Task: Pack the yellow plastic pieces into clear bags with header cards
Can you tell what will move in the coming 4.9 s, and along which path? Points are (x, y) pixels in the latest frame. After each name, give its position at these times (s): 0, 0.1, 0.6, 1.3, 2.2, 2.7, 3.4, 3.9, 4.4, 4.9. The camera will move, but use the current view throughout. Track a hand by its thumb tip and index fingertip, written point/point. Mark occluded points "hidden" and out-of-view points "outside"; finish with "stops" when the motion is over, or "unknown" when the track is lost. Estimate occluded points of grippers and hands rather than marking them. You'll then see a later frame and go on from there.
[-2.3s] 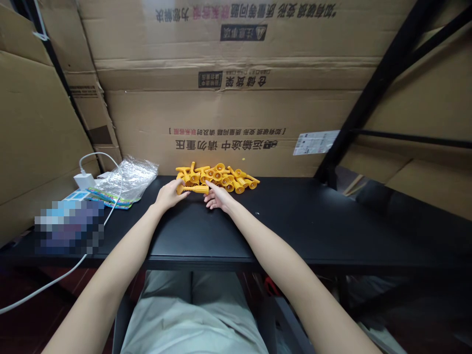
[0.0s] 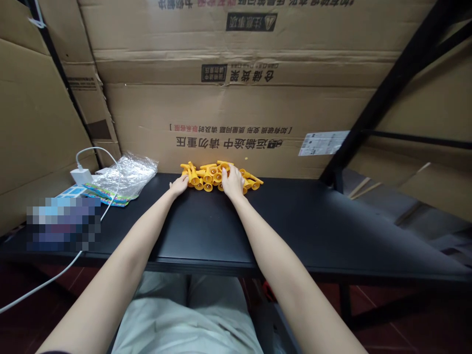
pile of yellow plastic pieces: (220, 177) (222, 177) (231, 178) (233, 180) (235, 180) (240, 181) stops
clear bag with header card: hidden hidden hidden (141, 172) (166, 182) (162, 183) (159, 181) stops
yellow plastic piece: hidden hidden hidden hidden hidden hidden (204, 182) (187, 183) (187, 190) (183, 191)
left hand: (188, 176)/(191, 176) (191, 177)/(194, 176) (196, 176)/(195, 173) (146, 185)/(146, 182) (167, 195)/(175, 195) (167, 189)/(170, 192) (175, 194)/(168, 189) (173, 193)/(172, 195) (170, 189)/(170, 190) (160, 181)/(159, 179)
right hand: (224, 170)/(226, 165) (227, 169)/(230, 165) (238, 170)/(243, 164) (199, 186)/(194, 175) (200, 187)/(200, 183) (203, 183)/(205, 179) (212, 169)/(212, 165) (199, 178)/(199, 174) (194, 194)/(194, 187) (191, 195)/(190, 188)

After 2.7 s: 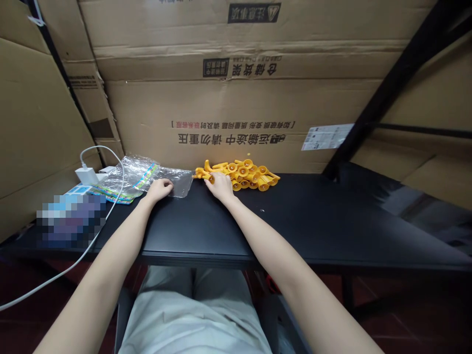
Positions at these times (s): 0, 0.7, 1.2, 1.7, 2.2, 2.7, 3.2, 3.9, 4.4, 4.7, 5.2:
clear bag with header card: (166, 180) (162, 178) (159, 177) (158, 177) (159, 180) (158, 184) (163, 183) (189, 192) (190, 193) (189, 191) (179, 188)
yellow plastic piece: hidden (207, 178) (191, 180) (190, 187) (187, 188) (183, 191) (182, 189) (181, 188) (177, 194) (177, 194) (171, 194)
left hand: (171, 186)/(174, 189) (179, 190)/(172, 186) (176, 189)/(176, 191) (174, 186)/(174, 187) (164, 178)/(163, 177) (141, 184)/(135, 180) (149, 184)/(144, 182) (157, 183)/(159, 177) (161, 182)/(161, 175) (170, 183)/(164, 177) (158, 187)/(155, 180)
right hand: (207, 179)/(208, 175) (215, 165)/(215, 161) (202, 174)/(202, 171) (198, 190)/(198, 184) (194, 192)/(193, 185) (191, 194)/(188, 187) (188, 192)/(186, 185) (186, 193)/(188, 186) (185, 202)/(183, 194) (186, 202)/(184, 194) (195, 182)/(193, 186)

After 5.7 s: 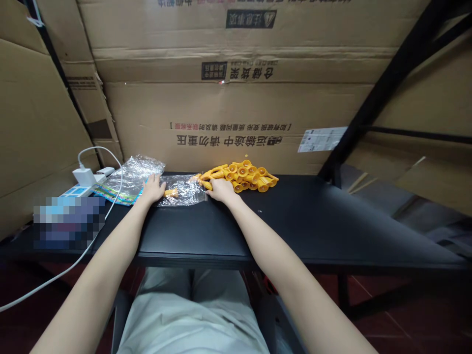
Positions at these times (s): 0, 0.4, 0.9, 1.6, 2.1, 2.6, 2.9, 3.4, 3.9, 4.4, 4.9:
clear bag with header card: (181, 190) (179, 189) (179, 189) (188, 198) (187, 193) (182, 192) (182, 192) (182, 192) (181, 193) stops
yellow plastic piece: (170, 193) (169, 192) (169, 192) (181, 200) (179, 198) (171, 196) stops
yellow plastic piece: (209, 183) (211, 159) (205, 179) (189, 188) (185, 187) (175, 185) (175, 185) (175, 185) (175, 185) (178, 188) (179, 190)
yellow plastic piece: hidden hidden hidden hidden hidden (214, 181) (225, 163) (205, 189) (200, 190) (200, 186) (199, 186)
left hand: (165, 182)/(160, 175) (163, 181)/(159, 175) (164, 182)/(162, 176) (182, 188)/(182, 181) (177, 186)/(177, 181) (168, 184)/(166, 179) (168, 184)/(166, 179) unknown
right hand: (207, 191)/(211, 188) (219, 168)/(219, 160) (213, 184)/(210, 178) (189, 192)/(191, 189) (207, 180)/(203, 180) (211, 184)/(212, 180) (218, 163)/(224, 161) (207, 194)/(201, 190) (210, 196)/(210, 196) (208, 192)/(208, 192) (208, 192)/(208, 192)

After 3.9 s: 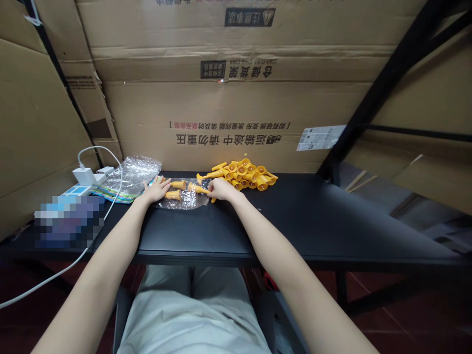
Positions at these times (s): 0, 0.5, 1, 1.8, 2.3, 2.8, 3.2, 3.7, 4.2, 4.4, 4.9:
yellow plastic piece: (200, 189) (199, 185) (199, 185) (194, 186) (189, 185) (186, 184) (183, 183) (182, 182) stops
left hand: (170, 184)/(170, 179) (174, 186)/(176, 183) (175, 188)/(177, 188) (175, 185)/(168, 176) stops
right hand: (210, 195)/(210, 195) (208, 191)/(208, 190) (208, 191)/(208, 191) (202, 193)/(201, 189) (199, 190)/(197, 190) (198, 186)/(204, 182) (197, 186)/(202, 184) (197, 187)/(202, 185) (196, 190)/(199, 184) (192, 188)/(193, 188) (188, 199)/(184, 198)

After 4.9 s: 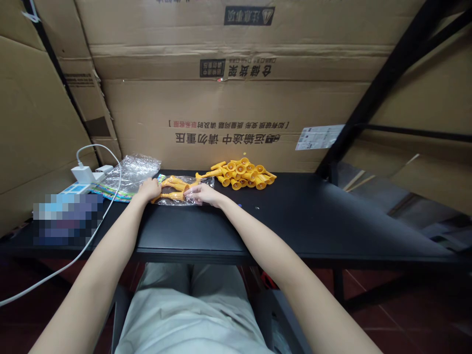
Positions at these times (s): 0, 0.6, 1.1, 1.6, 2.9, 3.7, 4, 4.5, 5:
yellow plastic piece: (209, 174) (209, 174) (209, 174) (209, 174) (206, 163) (204, 184) (201, 182) (191, 193) (185, 187)
left hand: (161, 183)/(157, 184) (163, 185)/(158, 185) (162, 185)/(157, 184) (162, 186)/(160, 185) (164, 186)/(163, 176) (161, 187)/(165, 179) stops
right hand: (186, 197)/(183, 196) (185, 198)/(181, 195) (186, 197)/(181, 191) (184, 202)/(178, 193) (209, 167)/(206, 163) (212, 176)/(210, 177) (209, 181)/(206, 179) (198, 191)/(206, 197) (198, 192)/(197, 197)

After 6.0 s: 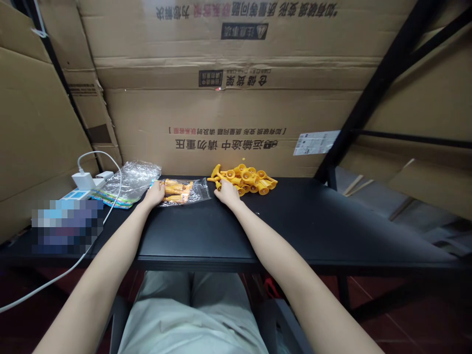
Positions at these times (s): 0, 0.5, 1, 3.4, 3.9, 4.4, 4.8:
yellow plastic piece: (219, 182) (218, 173) (209, 190) (192, 193) stops
right hand: (217, 190)/(217, 185) (215, 174)/(217, 166) (206, 195)/(203, 184) (198, 198)/(195, 199) (196, 192)/(190, 186) (198, 195)/(200, 192) (197, 198)/(191, 192)

